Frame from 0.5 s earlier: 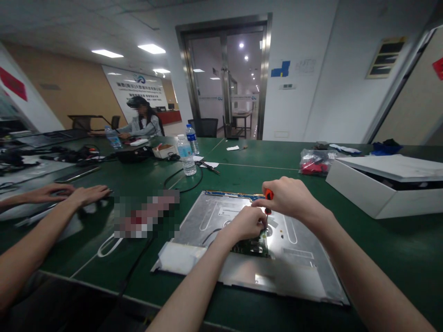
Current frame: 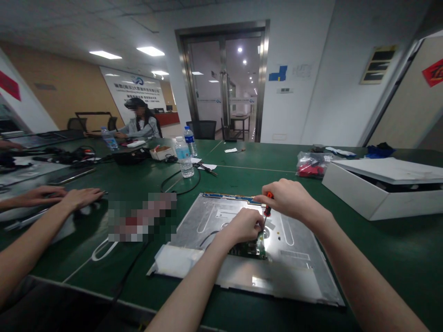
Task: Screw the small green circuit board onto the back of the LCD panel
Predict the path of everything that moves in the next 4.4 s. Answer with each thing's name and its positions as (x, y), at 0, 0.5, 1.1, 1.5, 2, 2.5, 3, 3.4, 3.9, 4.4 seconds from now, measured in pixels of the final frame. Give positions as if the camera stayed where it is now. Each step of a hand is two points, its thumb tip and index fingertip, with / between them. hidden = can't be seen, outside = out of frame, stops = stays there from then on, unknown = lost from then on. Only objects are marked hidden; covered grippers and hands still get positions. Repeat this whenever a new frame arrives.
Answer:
right hand: (258, 198)/(269, 203) (257, 203)/(268, 209) (261, 202)/(271, 208) (261, 206)/(268, 205) (268, 209)/(268, 201) (268, 210)/(264, 201) (261, 206)/(261, 202) (265, 204)/(264, 200) (268, 205)/(264, 198) (267, 206)/(261, 197)

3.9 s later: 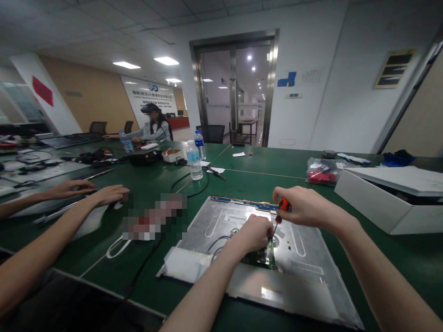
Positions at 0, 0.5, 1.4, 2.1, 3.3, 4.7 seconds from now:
right hand: (279, 211)/(275, 204) (278, 212)/(271, 203) (274, 212)/(279, 213) (277, 219)/(279, 209) (276, 214)/(274, 204) (276, 208)/(278, 207)

